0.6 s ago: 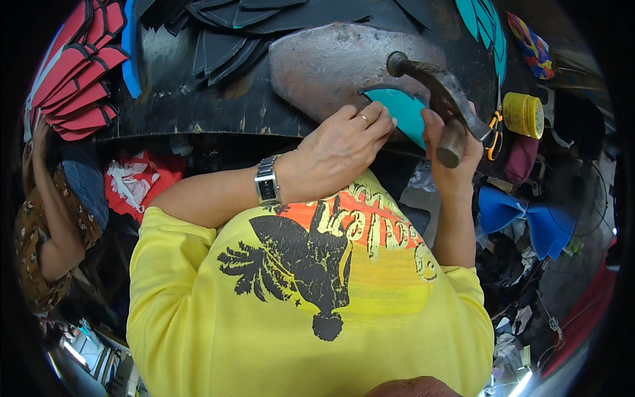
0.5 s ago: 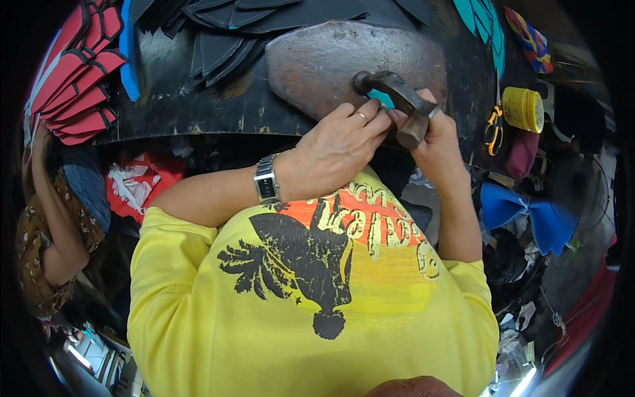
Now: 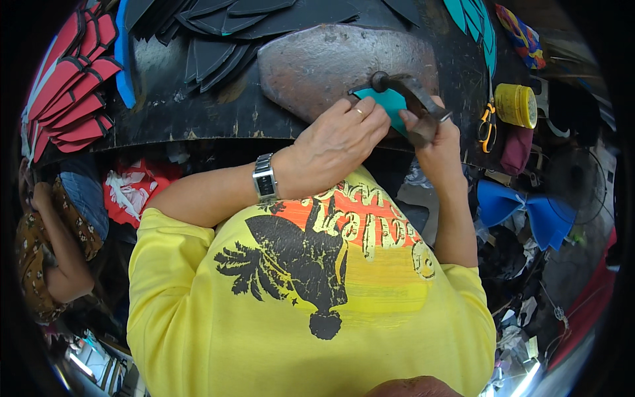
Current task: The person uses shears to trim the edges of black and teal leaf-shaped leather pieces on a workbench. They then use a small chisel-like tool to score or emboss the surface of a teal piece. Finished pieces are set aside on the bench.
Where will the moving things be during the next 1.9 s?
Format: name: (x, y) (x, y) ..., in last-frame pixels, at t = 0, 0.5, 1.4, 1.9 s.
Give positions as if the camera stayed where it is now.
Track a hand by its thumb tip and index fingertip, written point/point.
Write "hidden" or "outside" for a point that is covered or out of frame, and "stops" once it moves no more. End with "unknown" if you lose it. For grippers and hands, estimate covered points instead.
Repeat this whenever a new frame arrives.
wooden-handled hammer: (417, 103) (553, 145) (508, 125) (488, 117)
teal and black leaf-shaped leather piece: (390, 105) (414, 119) (411, 83) (398, 69)
left hand: (360, 146)/(386, 116) (387, 127)/(393, 102) (397, 114)/(406, 86) (383, 82)/(391, 60)
right hand: (407, 116)/(409, 104) (534, 154)/(535, 130) (485, 125)/(488, 110) (458, 130)/(466, 116)

